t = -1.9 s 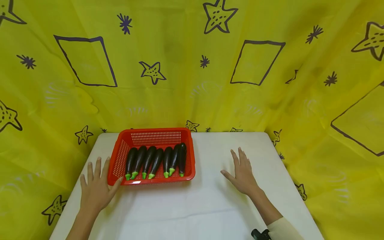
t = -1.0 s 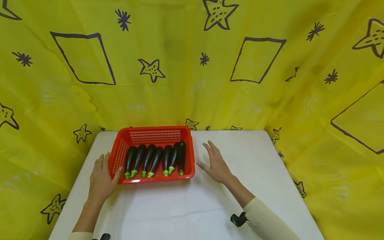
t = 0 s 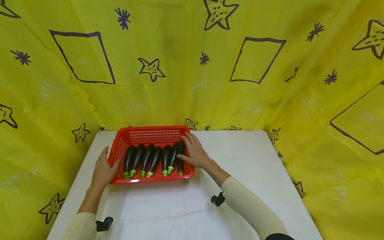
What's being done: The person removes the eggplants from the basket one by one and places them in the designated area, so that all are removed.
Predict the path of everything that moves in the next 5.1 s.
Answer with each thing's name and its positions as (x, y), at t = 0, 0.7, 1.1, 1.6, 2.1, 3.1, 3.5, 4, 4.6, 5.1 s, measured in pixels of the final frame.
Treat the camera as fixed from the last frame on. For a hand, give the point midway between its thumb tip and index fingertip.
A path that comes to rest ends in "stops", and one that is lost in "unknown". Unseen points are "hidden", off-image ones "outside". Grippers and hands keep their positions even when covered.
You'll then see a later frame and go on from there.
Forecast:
dark purple eggplant with green stem: (181, 158) (181, 158) (181, 158) (181, 160) (181, 159) (185, 148) (196, 142) (202, 142) (204, 150) (203, 153)
right hand: (182, 146) (180, 147) (180, 148) (179, 150) (177, 151) (189, 136) (203, 130) (208, 130) (206, 138) (204, 141)

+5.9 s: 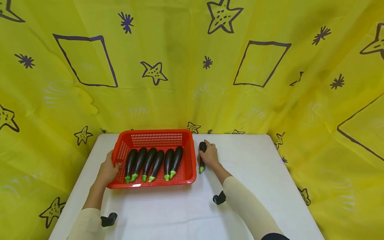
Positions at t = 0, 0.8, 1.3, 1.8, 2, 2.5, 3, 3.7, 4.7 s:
right hand: (206, 145) (205, 145) (205, 146) (208, 146) (207, 146) (205, 141) (190, 139) (175, 149) (176, 156)

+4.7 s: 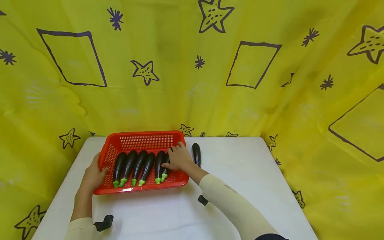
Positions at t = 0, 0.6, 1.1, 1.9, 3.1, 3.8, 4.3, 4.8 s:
dark purple eggplant with green stem: (166, 167) (171, 166) (171, 166) (167, 165) (169, 146) (186, 143) (193, 143) (201, 147)
right hand: (169, 159) (170, 160) (170, 159) (166, 155) (175, 136) (193, 131) (200, 131) (208, 137)

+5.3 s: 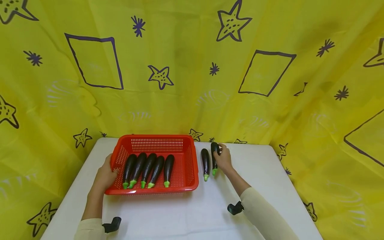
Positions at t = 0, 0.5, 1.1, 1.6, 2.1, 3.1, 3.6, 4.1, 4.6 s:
right hand: (220, 148) (219, 153) (218, 153) (220, 150) (211, 143) (179, 144) (175, 147) (173, 155) (173, 158)

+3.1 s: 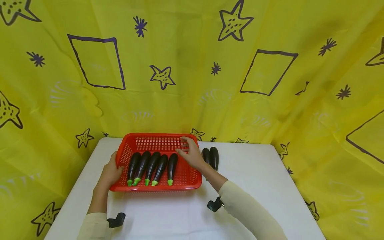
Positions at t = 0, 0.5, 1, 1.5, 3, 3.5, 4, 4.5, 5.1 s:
dark purple eggplant with green stem: (172, 169) (172, 169) (172, 169) (172, 169) (172, 167) (171, 167) (172, 165) (174, 159) (188, 155)
right hand: (181, 144) (177, 147) (175, 155) (174, 157) (173, 157) (171, 158) (171, 155) (177, 148) (191, 144)

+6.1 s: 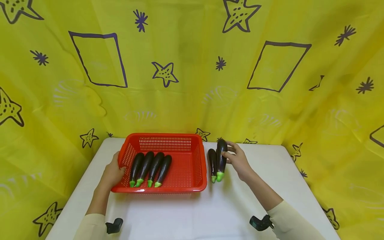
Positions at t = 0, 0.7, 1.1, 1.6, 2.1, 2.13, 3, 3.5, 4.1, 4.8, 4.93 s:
dark purple eggplant with green stem: (221, 159) (230, 160) (231, 162) stops
right hand: (227, 147) (237, 151) (237, 153) (237, 154) (235, 154) (235, 154) (238, 152) (223, 141) (186, 145) (172, 151) (172, 152)

